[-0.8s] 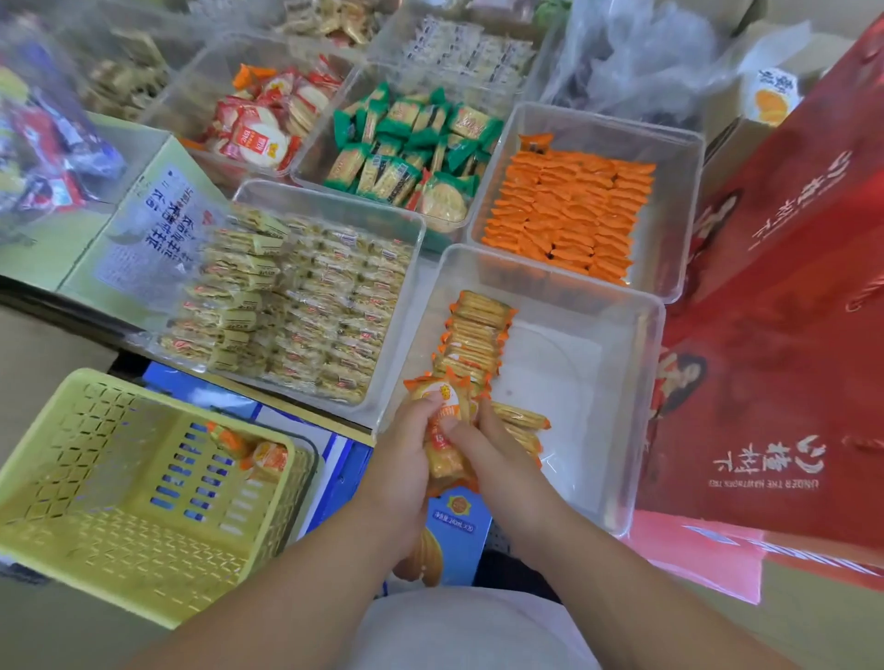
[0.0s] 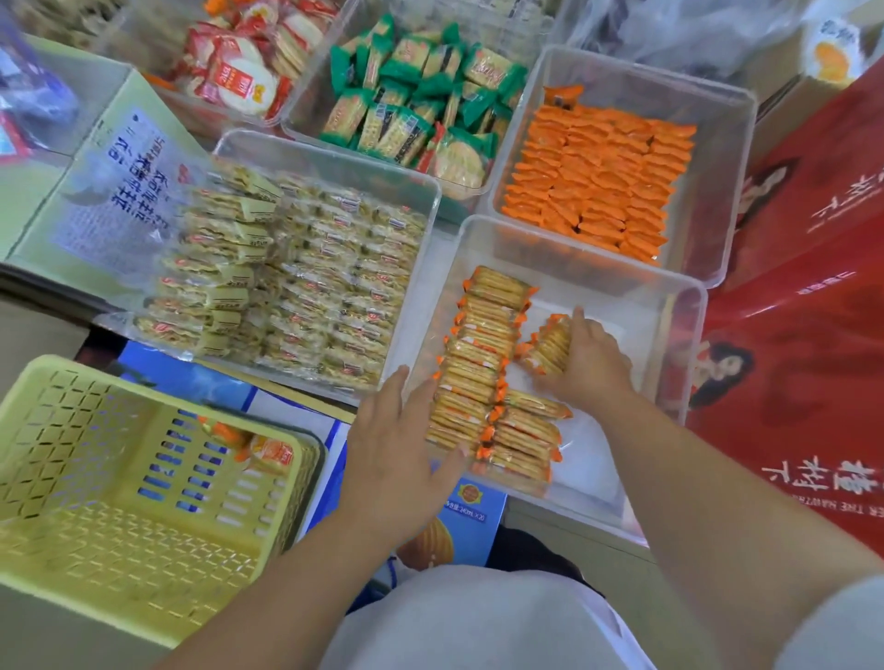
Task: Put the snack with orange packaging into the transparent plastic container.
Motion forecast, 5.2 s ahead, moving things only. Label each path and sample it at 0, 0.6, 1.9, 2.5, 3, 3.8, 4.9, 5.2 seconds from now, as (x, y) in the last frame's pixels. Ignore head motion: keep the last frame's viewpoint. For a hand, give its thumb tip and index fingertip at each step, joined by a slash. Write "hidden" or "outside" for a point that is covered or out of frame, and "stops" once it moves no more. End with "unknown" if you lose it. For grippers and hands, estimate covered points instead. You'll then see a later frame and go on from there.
bunch of orange-wrapped biscuit packs: (253, 446) (253, 446) hidden (272, 446) (296, 458) (306, 460) (250, 551) (390, 523)
left hand: (463, 441)/(435, 375) (461, 449)/(398, 366) (259, 451)/(257, 464) (248, 438)/(233, 443) (282, 460)/(274, 444) (288, 493)/(302, 443) (246, 587)/(286, 549) (350, 491)/(376, 499)
right hand: (527, 379)/(581, 307) (530, 386)/(552, 331) (489, 401)/(517, 366) (279, 493)/(306, 426) (283, 496)/(308, 430) (289, 491)/(314, 428) (224, 512)/(258, 497) (392, 496)/(393, 468)

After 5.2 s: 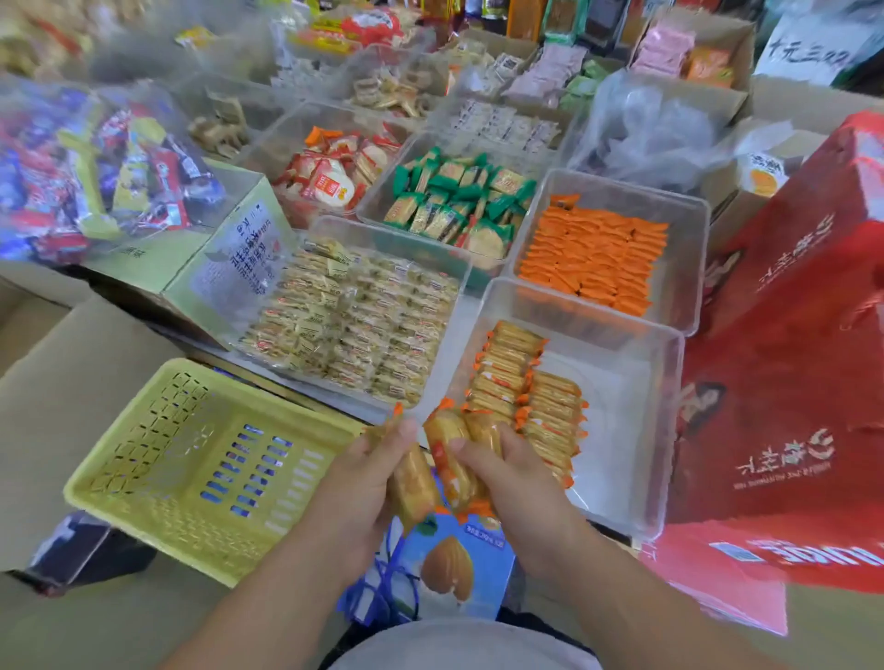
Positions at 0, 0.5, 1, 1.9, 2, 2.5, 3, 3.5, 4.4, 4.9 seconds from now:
bunch of orange-wrapped biscuit packs: (442, 467) (499, 466) (491, 420) (571, 365) (566, 366) (575, 364) (558, 360) stops
left hand: (422, 423)/(434, 444) (514, 416)/(540, 411) (503, 370)/(528, 393) (503, 430)/(487, 395) (503, 430)/(487, 396) (504, 427)/(487, 395) (509, 429)/(498, 386) (533, 361)/(528, 330) (539, 365)/(527, 330) (484, 443)/(459, 382)
right hand: (447, 438)/(443, 432) (518, 409)/(497, 405) (489, 435)/(501, 379) (599, 387)/(582, 344) (592, 392)/(575, 344) (576, 364)/(612, 355) (534, 367)/(560, 346) (535, 368)/(544, 342) (551, 378)/(580, 355) (544, 397)/(557, 391)

